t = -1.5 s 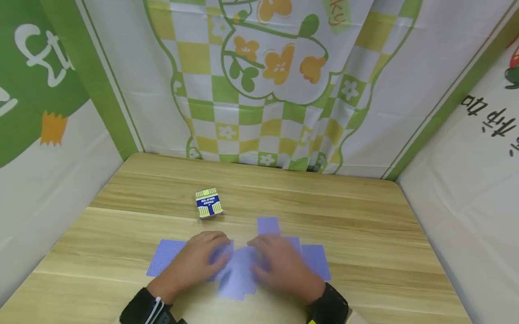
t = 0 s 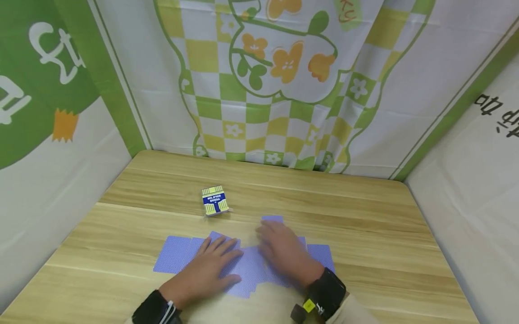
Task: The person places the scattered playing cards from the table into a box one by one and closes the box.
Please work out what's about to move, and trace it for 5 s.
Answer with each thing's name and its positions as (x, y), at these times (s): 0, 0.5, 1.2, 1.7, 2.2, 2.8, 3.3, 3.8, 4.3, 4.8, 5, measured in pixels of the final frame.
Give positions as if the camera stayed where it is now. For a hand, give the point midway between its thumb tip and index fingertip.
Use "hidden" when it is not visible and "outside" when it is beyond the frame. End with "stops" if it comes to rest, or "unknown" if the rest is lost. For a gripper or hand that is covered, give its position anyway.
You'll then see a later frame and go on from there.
blue-backed playing card: (280, 270) (280, 270) (280, 270) (279, 272) (279, 275) (280, 279) (281, 281) (279, 282) (277, 279) (276, 273) (277, 274)
left hand: (235, 261) (248, 252) (258, 252) (258, 252) unknown
right hand: (249, 237) (256, 231) (256, 231) (256, 229) (256, 228) (257, 230) (262, 253) (259, 264) (268, 266) (265, 266) (271, 263)

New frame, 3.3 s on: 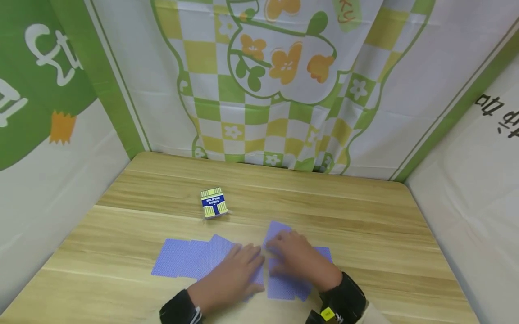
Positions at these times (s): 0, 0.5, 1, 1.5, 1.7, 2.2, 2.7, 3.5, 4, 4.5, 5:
blue-backed playing card: (281, 284) (279, 285) (276, 282) (275, 276) (277, 277) (278, 280) (277, 279) (276, 278) (274, 279) (272, 281) (272, 275)
left hand: (258, 268) (258, 269) (257, 272) (263, 275) (266, 273) (267, 270) (265, 260) (267, 262) (265, 257) (263, 260) (262, 261)
right hand: (261, 256) (258, 267) (267, 269) (264, 269) (270, 266) (261, 253) (269, 251) (270, 256) (268, 259) stops

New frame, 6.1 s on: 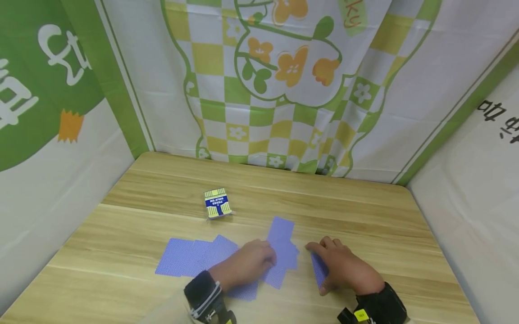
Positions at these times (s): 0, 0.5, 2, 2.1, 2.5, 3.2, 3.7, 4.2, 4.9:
blue-backed playing card: (321, 269) (322, 273) (307, 263) (296, 260) (277, 251) (255, 244) (240, 238) (231, 233) (229, 226)
left hand: (265, 261) (266, 263) (266, 260) (268, 257) (258, 247) (228, 218) (212, 212) (210, 207) (214, 209)
right hand: (305, 266) (303, 266) (292, 245) (287, 240) (278, 235) (263, 241) (248, 233) (238, 230) (236, 227)

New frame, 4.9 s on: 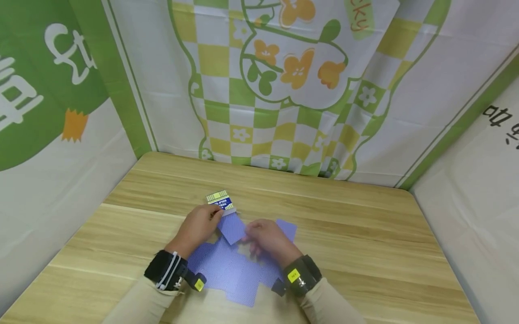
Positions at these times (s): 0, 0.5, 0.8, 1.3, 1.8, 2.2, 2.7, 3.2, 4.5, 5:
yellow and blue card box: (221, 203) (222, 204) (222, 206) (225, 210) (226, 214) stops
blue-backed playing card: (285, 255) (285, 255) (285, 255) (285, 255) (285, 255) (285, 255) (285, 255) (282, 257) (282, 267) (282, 268)
blue-backed playing card: (286, 230) (286, 230) (286, 230) (286, 230) (286, 230) (286, 230) (286, 230) (286, 233) (281, 249) (281, 249)
left hand: (217, 210) (218, 212) (221, 214) (222, 220) (223, 225) (224, 224) (243, 231) (268, 250) (263, 264) (265, 266)
right hand: (239, 229) (239, 228) (237, 226) (236, 225) (235, 219) (251, 223) (283, 234) (271, 247) (270, 260) (269, 262)

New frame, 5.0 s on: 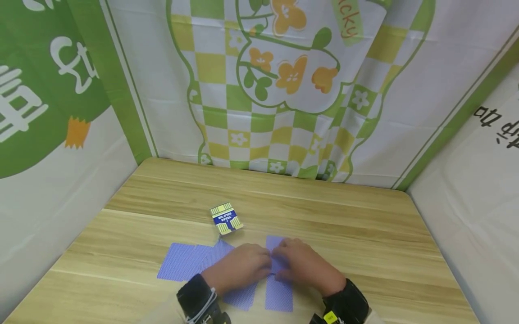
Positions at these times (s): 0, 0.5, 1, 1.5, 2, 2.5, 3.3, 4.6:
blue-backed playing card: (277, 265) (272, 263) (271, 256) (266, 242) (267, 236) (267, 243) (254, 249) (242, 243)
left hand: (263, 267) (258, 262) (250, 251) (243, 235) (245, 235) (243, 245) (223, 232) (223, 229)
right hand: (267, 264) (265, 264) (267, 262) (272, 242) (273, 232) (268, 241) (260, 243) (249, 237)

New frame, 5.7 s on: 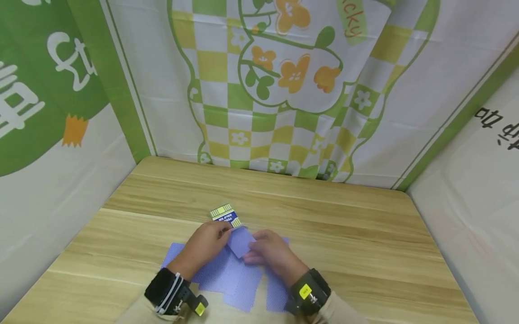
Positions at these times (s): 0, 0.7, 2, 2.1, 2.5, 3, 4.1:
left hand: (225, 230) (226, 232) (227, 233) (227, 233) (227, 237) (232, 256) (237, 274)
right hand: (243, 239) (236, 234) (239, 230) (240, 232) (245, 246) (243, 262) (237, 275)

